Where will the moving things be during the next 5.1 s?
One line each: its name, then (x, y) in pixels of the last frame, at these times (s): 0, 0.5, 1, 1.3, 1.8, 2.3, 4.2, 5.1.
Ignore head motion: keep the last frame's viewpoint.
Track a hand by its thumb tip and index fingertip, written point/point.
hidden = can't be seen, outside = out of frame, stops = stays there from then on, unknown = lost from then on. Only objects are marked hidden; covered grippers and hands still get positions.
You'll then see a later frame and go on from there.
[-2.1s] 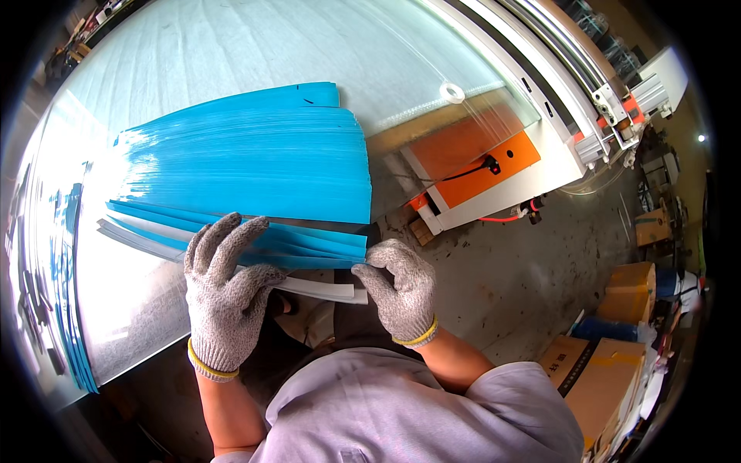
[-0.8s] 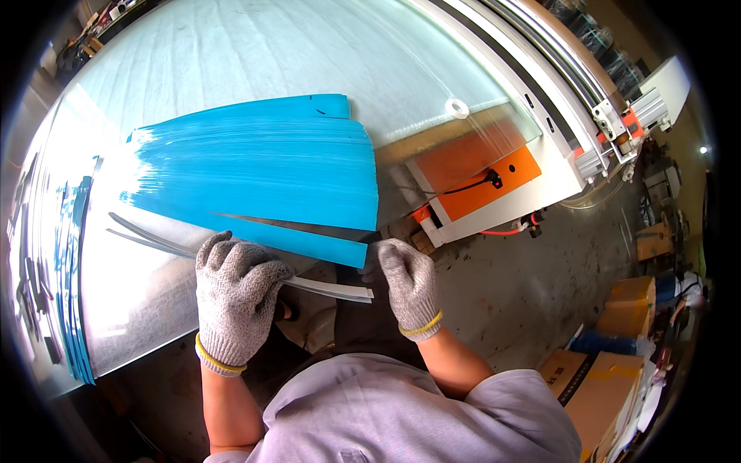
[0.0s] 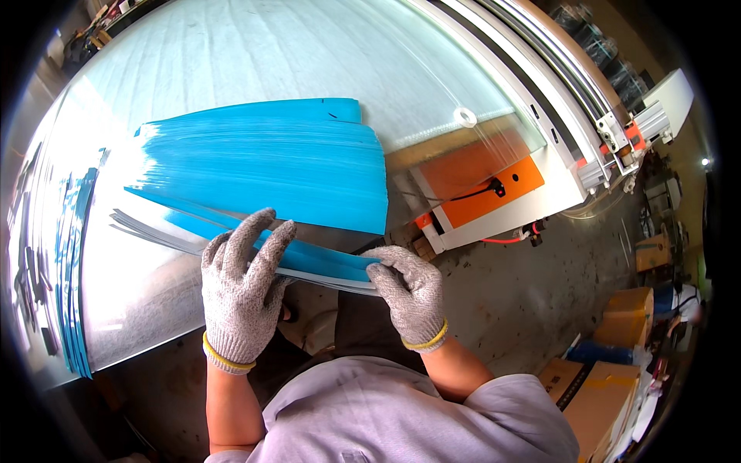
bundle of blue strips: (245, 255) (247, 254) (241, 261) (240, 256) (223, 250) (223, 269) (195, 77) (239, 252)
wide fanned stack of blue strips: (266, 167) (266, 167) (264, 162) (259, 153) stops
left hand: (277, 275)/(291, 231) (285, 279)/(292, 246) (282, 276)/(285, 263) (281, 273)/(286, 255) (286, 271)/(282, 258) (301, 259)/(287, 220) unknown
right hand: (367, 270)/(361, 260) (371, 264)/(363, 253) (376, 226)/(391, 204) (398, 203)/(400, 178) (318, 287)/(312, 260) (352, 283)/(341, 243) (280, 263)/(282, 231) (349, 253)/(345, 215)

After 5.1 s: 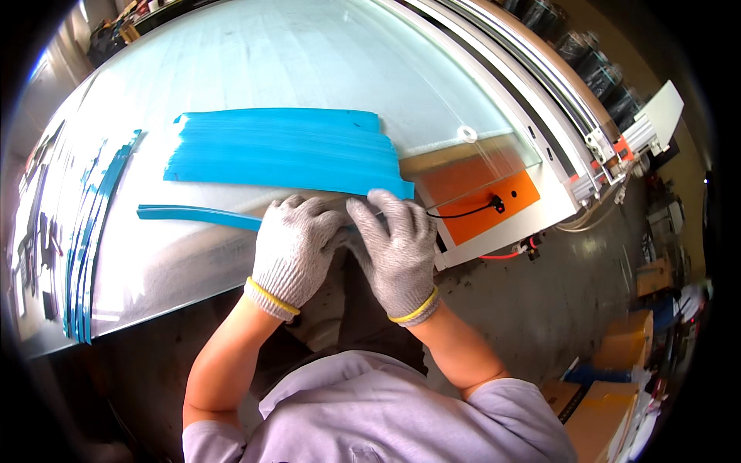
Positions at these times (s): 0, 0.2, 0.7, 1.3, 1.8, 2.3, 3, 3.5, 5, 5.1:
bundle of blue strips: (272, 226) (272, 233) (277, 239) (278, 259) (285, 255) (280, 255) (278, 250) (282, 253) (269, 263) (201, 229)
left hand: (340, 236)/(341, 220) (333, 241)/(343, 225) (330, 249)/(341, 231) (339, 272)/(324, 268) (341, 261)/(319, 265) (347, 263)/(317, 263) (347, 264)/(317, 259) (350, 270)/(317, 269) (197, 239)/(216, 219) (139, 194)/(157, 163)
right hand: (367, 236)/(368, 200) (391, 251)/(420, 189) (378, 244)/(379, 214) (365, 255)/(377, 239) (366, 246)/(382, 215) (380, 238)/(390, 227) (381, 239)/(384, 222) (383, 232)/(389, 229) (351, 292)/(346, 261) (338, 281)/(330, 248)

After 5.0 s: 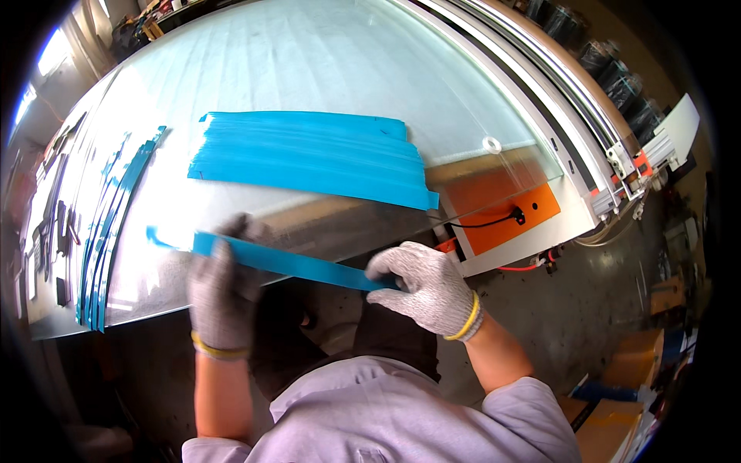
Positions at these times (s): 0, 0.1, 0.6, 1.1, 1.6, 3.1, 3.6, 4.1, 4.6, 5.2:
bundle of blue strips: (289, 265) (223, 230) (260, 98) (296, 229) (301, 234) (310, 250) (313, 249) (313, 250) stops
left hand: (219, 239)/(238, 220) (161, 193)/(180, 163) (177, 37)/outside (99, 188)/(92, 165) (371, 240)/(364, 231) (360, 260)/(363, 248) (372, 260)/(362, 251) (371, 262)/(366, 250) (371, 265)/(365, 254) (375, 270)/(370, 263)
right hand: (370, 297)/(367, 266) (358, 286)/(352, 252) (330, 246)/(324, 221) (383, 246)/(378, 218) (384, 240)/(386, 204) (403, 270)/(434, 229) (399, 270)/(432, 228) (401, 275)/(431, 234) (403, 278)/(428, 241) (407, 266)/(435, 236)

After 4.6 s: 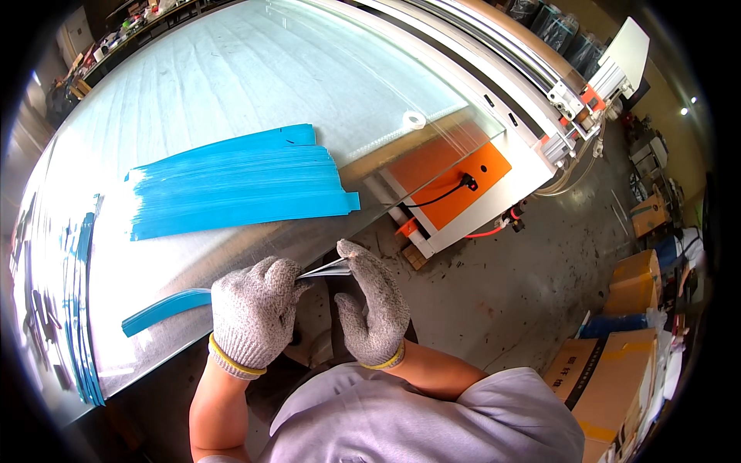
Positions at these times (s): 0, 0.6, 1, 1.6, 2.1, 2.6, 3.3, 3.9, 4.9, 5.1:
bundle of blue strips: (237, 291) (240, 294) (246, 292) (231, 286) (223, 272) (226, 276) (241, 303) (243, 308) (229, 287) (213, 293)
small white tape roll: (413, 119) (413, 119) (413, 119) (410, 116) (358, 219) (346, 230) (326, 250) (323, 252) (340, 283) (360, 273)
left hand: (302, 288)/(292, 278) (309, 291)/(300, 286) (311, 289)/(300, 287) (289, 273)/(282, 278) (276, 245)/(274, 255) (296, 245)/(295, 255) (320, 301)/(306, 307) (317, 308)/(305, 314) (311, 302)/(299, 293) (299, 318)/(283, 310)
right hand: (338, 293)/(346, 253) (338, 280)/(356, 245) (343, 268)/(351, 255) (405, 119)/(408, 104) (368, 226)/(355, 191) (325, 265)/(313, 256) (388, 225)/(351, 242) (354, 252)/(355, 275) (330, 249)/(338, 243) (389, 205)/(394, 200)

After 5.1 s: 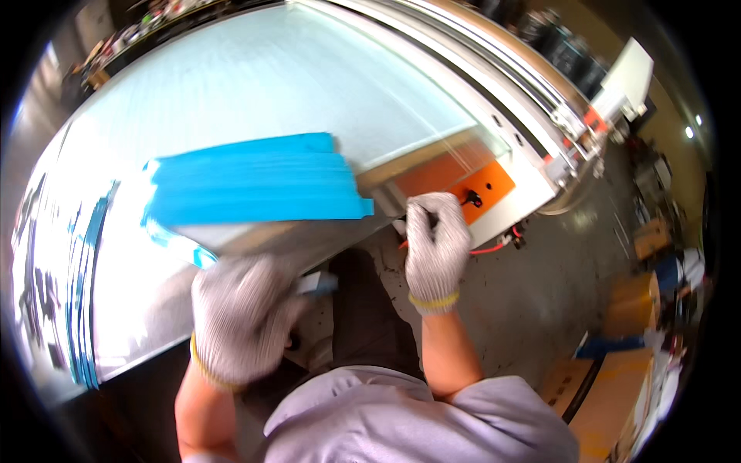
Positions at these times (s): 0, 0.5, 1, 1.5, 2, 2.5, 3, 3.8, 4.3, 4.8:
bundle of blue strips: (232, 272) (269, 272) (281, 292) (294, 269) (256, 225) (273, 227) (282, 247) (277, 248) (281, 263) (288, 262)
small white tape roll: (367, 267) (426, 238) (471, 241) (460, 185) (368, 205) (278, 226) (286, 231) (277, 243) (282, 241) (313, 269)
left hand: (311, 301)/(298, 292) (275, 279)/(270, 270) (246, 310)/(245, 280) (258, 298)/(254, 290) (265, 239)/(271, 249) (275, 246)/(271, 250) (292, 263)/(285, 257) (284, 262)/(280, 263) (293, 271)/(287, 270) (292, 278)/(291, 279)
right hand: (398, 205)/(403, 200) (397, 250)/(420, 218) (443, 255)/(473, 235) (446, 196)/(466, 166) (283, 252)/(275, 249) (291, 237)/(302, 175) (283, 229)/(282, 212) (313, 252)/(317, 246) (309, 234)/(287, 223) (309, 280)/(309, 266)

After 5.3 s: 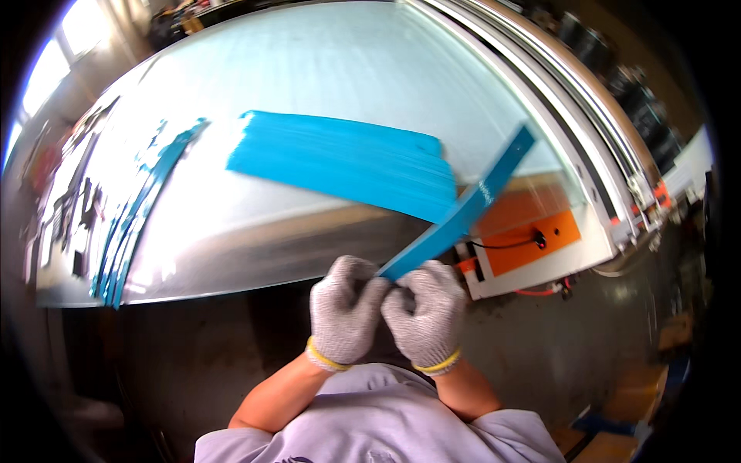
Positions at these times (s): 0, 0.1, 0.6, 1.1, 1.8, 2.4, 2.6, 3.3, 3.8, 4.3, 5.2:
bundle of blue strips: (394, 270) (380, 278) (111, 241) (113, 227) (106, 232) stops
bundle of blue strips: hidden hidden hidden hidden (136, 213) (135, 211) (134, 208) (155, 231) stops
bundle of blue strips: hidden hidden hidden hidden hidden hidden hidden (126, 211) (149, 233) stops
bundle of blue strips: hidden hidden hidden hidden hidden hidden hidden hidden (124, 217) (127, 210) (132, 200)
left hand: (379, 276)/(373, 276) (365, 275)/(361, 274) (155, 236)/(160, 238) (155, 243)/(146, 227) (133, 232)/(128, 223) (130, 228)/(128, 231) (139, 233)/(135, 235) (121, 225)/(120, 226) (127, 237)/(122, 232) (135, 235)/(130, 231) (132, 208)/(130, 207)
right hand: (395, 288)/(396, 281) (433, 264)/(437, 261) (508, 191)/(517, 163) (499, 189)/(506, 172) (501, 189)/(507, 178) stops

